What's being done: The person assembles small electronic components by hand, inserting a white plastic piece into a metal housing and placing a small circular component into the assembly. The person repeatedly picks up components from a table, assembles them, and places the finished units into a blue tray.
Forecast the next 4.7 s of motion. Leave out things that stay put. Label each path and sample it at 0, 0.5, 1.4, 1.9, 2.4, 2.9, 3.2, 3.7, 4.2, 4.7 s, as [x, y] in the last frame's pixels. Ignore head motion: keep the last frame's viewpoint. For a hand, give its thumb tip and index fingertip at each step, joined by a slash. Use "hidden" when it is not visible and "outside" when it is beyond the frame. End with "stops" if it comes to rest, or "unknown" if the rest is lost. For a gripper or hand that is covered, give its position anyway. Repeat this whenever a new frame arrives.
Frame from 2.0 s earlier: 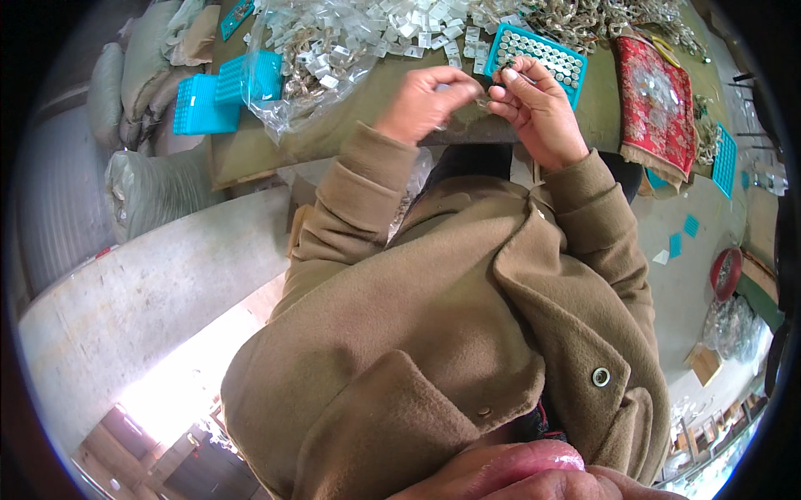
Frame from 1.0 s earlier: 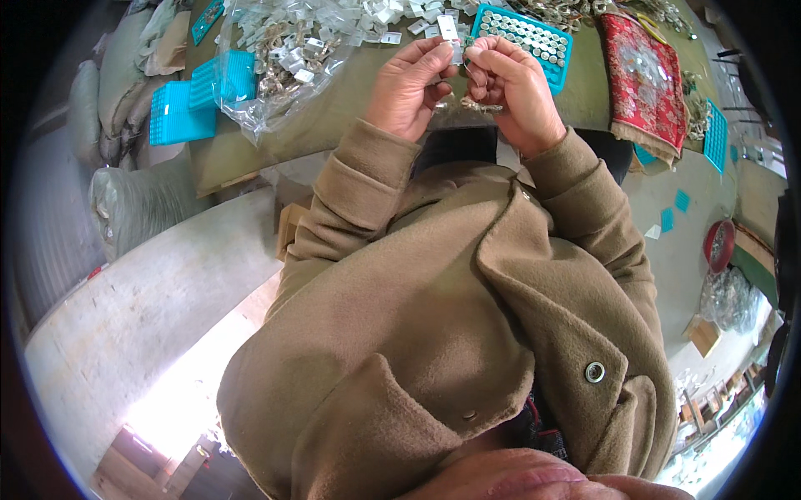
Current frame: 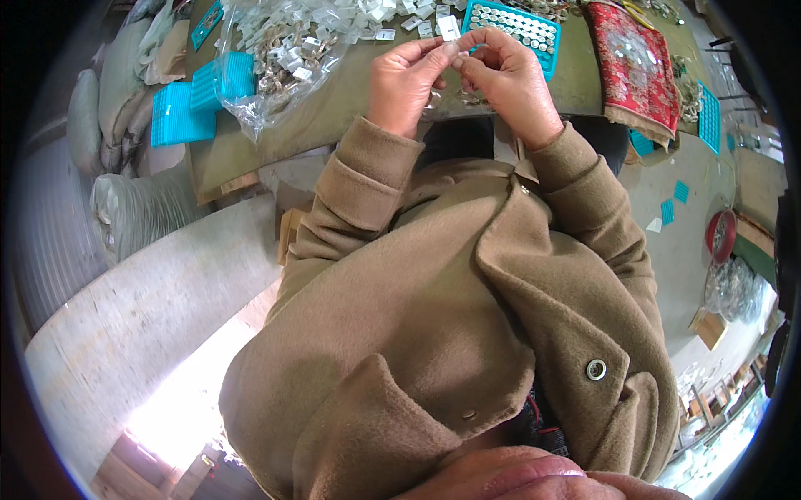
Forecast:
small white plastic battery case: [448, 31] [427, 34] [515, 77] [520, 58] [514, 49] [516, 54] [512, 57] [501, 51] [514, 54] [511, 51]
LED wire bundle with circuit board: [457, 97] [447, 104] [516, 124] [516, 116] [511, 111] [500, 115] [500, 120] [498, 111] [501, 118] [494, 114]
silver button cell battery: hidden hidden hidden hidden [539, 50] [516, 67] hidden hidden hidden hidden
silver button cell battery: hidden hidden hidden hidden hidden hidden hidden [525, 41] [514, 60] [507, 61]
left hand: [447, 47]/[452, 41] [421, 39]/[436, 35] [514, 86]/[520, 86] [511, 66]/[521, 67] [509, 60]/[515, 59] [511, 71]/[514, 63] [503, 69]/[508, 68] [496, 58]/[503, 63] [508, 66]/[514, 64] [505, 70]/[507, 57]
right hand: [457, 60]/[455, 48] [474, 61]/[474, 53] [550, 55]/[552, 48] [548, 55]/[551, 48] [539, 51]/[545, 41] [524, 69]/[527, 59] [528, 72]/[523, 62] [533, 47]/[531, 40] [523, 64]/[526, 50] [519, 66]/[523, 55]

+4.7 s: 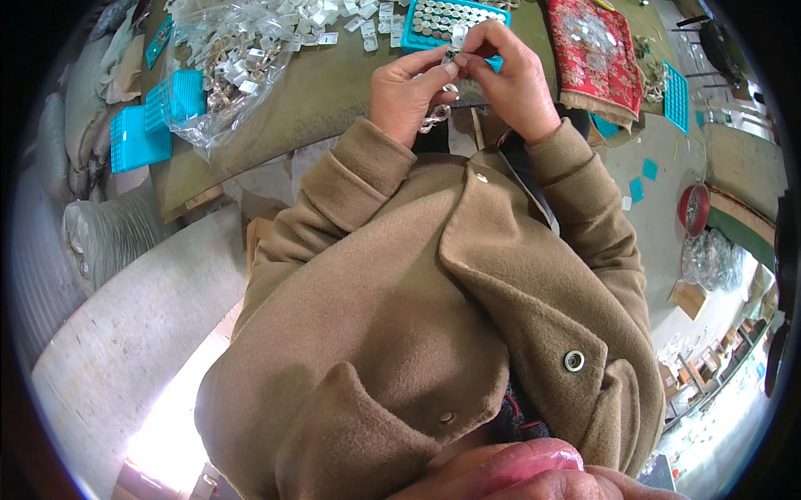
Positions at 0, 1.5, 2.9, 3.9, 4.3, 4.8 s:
small white plastic battery case: [456, 44] [477, 66] [528, 83] [458, 64] [462, 67] [469, 72]
LED wire bundle with circuit board: [441, 110] [463, 135] [496, 139] [445, 133] [450, 131] [451, 130]
left hand: [450, 64]/[453, 50] [452, 52]/[470, 68] [517, 73]/[533, 84] [441, 56]/[455, 66] [449, 57]/[459, 70] [464, 66]/[466, 81]
right hand: [465, 59]/[469, 47] [479, 79]/[474, 56] [596, 69]/[588, 59] [504, 66]/[484, 54] [496, 67]/[487, 60] [489, 77]/[489, 70]

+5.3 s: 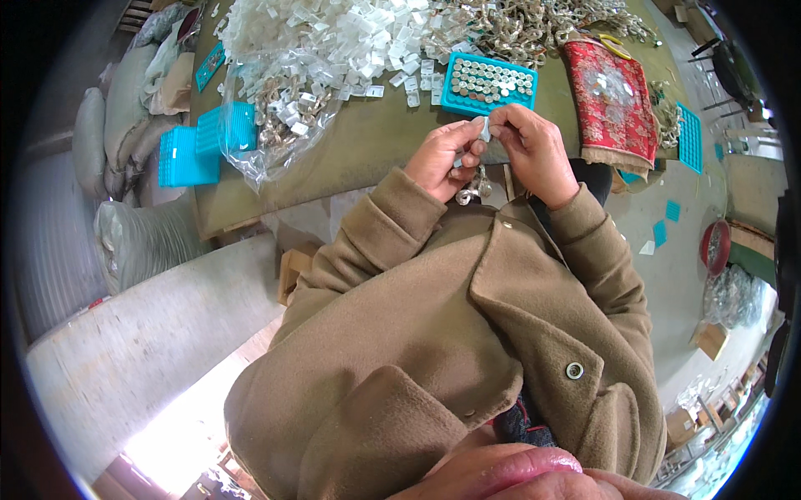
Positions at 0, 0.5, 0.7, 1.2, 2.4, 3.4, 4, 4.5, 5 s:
LED wire bundle with circuit board: [477, 187] [393, 114] hidden hidden hidden hidden hidden hidden hidden
small white plastic battery case: hidden hidden hidden hidden hidden hidden [453, 96] [469, 95] [475, 92]
LED wire bundle with circuit board: hidden hidden hidden hidden [464, 113] [480, 151] [482, 154] [484, 152] [489, 148]
left hand: [477, 120]/[479, 133] [377, 75]/[392, 76] [295, 77]/[299, 73] [355, 74]/[366, 65] [458, 90]/[458, 86] [420, 97]/[400, 96] [446, 112]/[456, 106] [460, 112]/[464, 94] [464, 111]/[467, 92]
right hand: [500, 130]/[501, 125] [490, 71]/[486, 63] [493, 22]/[492, 17] outside [484, 71]/[480, 68] [473, 128]/[477, 129] [475, 118]/[477, 120] [483, 118]/[478, 118] [482, 119]/[480, 121]

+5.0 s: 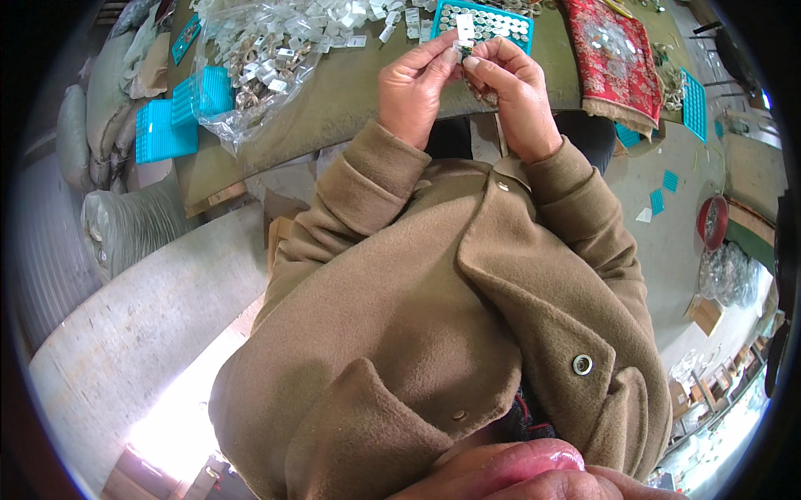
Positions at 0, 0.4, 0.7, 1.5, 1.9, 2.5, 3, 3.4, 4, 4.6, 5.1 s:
small white plastic battery case: [466, 34] [453, 37] [440, 43] [444, 54] [460, 71] [454, 61] [452, 56] [457, 56] [454, 57] [445, 52] [459, 54]
LED wire bundle with circuit board: [482, 92] [477, 91] [480, 78] [462, 82] [490, 103] [479, 99] [479, 95] [478, 98] [464, 101] [464, 85] [470, 99]
silver button cell battery: hidden hidden hidden hidden hidden hidden [474, 43] [476, 49] [455, 67] hidden hidden
silver button cell battery: hidden hidden hidden hidden hidden hidden hidden hidden hidden [472, 38] [456, 65]
left hand: [453, 54]/[457, 34] [450, 51]/[455, 44] [444, 48]/[450, 47] [426, 53]/[445, 54] [461, 83]/[469, 82] [450, 72]/[461, 70] [447, 70]/[461, 66] [453, 68]/[462, 64] [448, 72]/[456, 64] [438, 63]/[450, 59] [456, 72]/[465, 68]
right hand: [474, 61]/[471, 63] [463, 65]/[463, 54] [485, 58]/[478, 43] [477, 72]/[473, 68] [505, 41]/[503, 35] [488, 44]/[483, 33] [487, 48]/[480, 39] [479, 54]/[485, 44] [467, 76]/[466, 70] [477, 42]/[474, 35] [472, 65]/[467, 58]

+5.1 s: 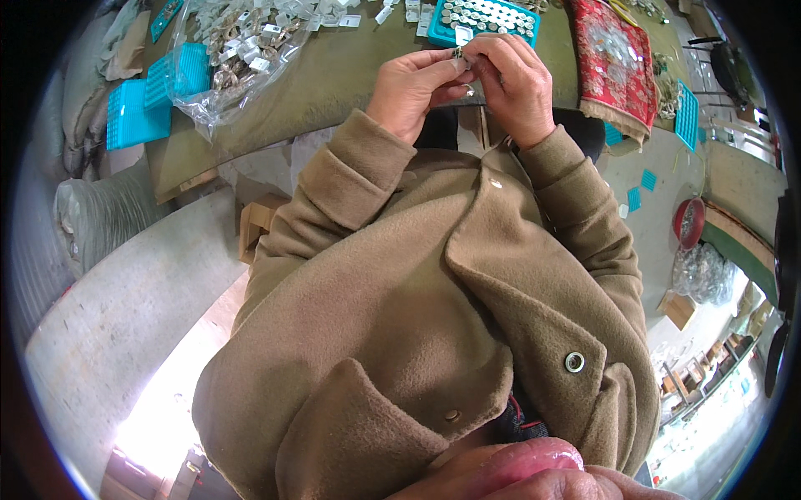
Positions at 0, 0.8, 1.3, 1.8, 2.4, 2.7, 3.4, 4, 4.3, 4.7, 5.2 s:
small white plastic battery case: [462, 43] [487, 54] [484, 62] [505, 72] [538, 92] [538, 100] [536, 81] [505, 71] [498, 68] [486, 55] [467, 37]
LED wire bundle with circuit board: [468, 90] [496, 111] [498, 106] [501, 100] [510, 126] [510, 133] [510, 123] [479, 111] [471, 111] [463, 90] [496, 67]
left hand: [458, 61]/[466, 58] [466, 59]/[484, 59] [461, 51]/[472, 64] [484, 57]/[503, 78] [539, 92]/[548, 102] [538, 95]/[547, 108] [527, 67]/[537, 82] [493, 56]/[503, 73] [497, 61]/[501, 73] [473, 19]/[488, 37] [478, 12]/[489, 22]
right hand: [475, 55]/[472, 48] [483, 45]/[476, 57] [499, 61]/[472, 47] [512, 86]/[512, 66] [613, 85]/[615, 79] [601, 81]/[604, 77] [548, 85]/[550, 80] [526, 77]/[529, 76] [514, 74]/[516, 68] outside/[557, 5] [568, 8]/[568, 3]

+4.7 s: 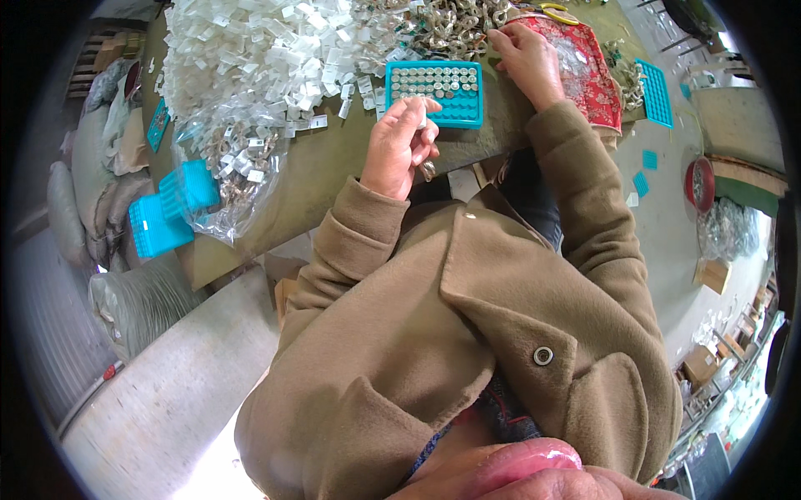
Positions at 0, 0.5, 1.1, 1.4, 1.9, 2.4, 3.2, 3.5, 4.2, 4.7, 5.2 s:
small white plastic battery case: [439, 127] [416, 117] [403, 91] hidden hidden hidden hidden hidden hidden hidden [382, 157]
LED wire bundle with circuit board: [427, 169] [449, 138] [446, 134] [435, 156] [416, 179] [400, 198] [350, 187] [387, 196] hidden hidden [408, 190]
LED wire bundle with circuit board: hidden hidden [532, 53] [466, 91] [450, 129] [422, 146] [431, 153] [430, 165] [444, 176] [458, 167] [444, 161]
small white plastic battery case: hidden hidden hidden hidden hidden hidden [369, 126] [388, 141] [409, 105] [430, 102] [391, 113]
left hand: [416, 99]/[437, 108] [418, 90]/[431, 94] [438, 73]/[452, 60] [444, 89]/[452, 92] [432, 115]/[435, 113] [412, 145]/[413, 139] [353, 131]/[355, 130] [374, 135]/[388, 131] [408, 120]/[410, 102] [424, 126]/[424, 105] [384, 120]/[395, 118]
right hand: [489, 33]/[497, 37] [506, 37]/[506, 30] [527, 50]/[529, 28] [477, 89]/[467, 64] [446, 104]/[445, 104] [435, 121]/[434, 119] [418, 127]/[418, 123] [414, 144]/[414, 142] [430, 128]/[428, 132] [433, 125]/[428, 125] [424, 139]/[415, 123]

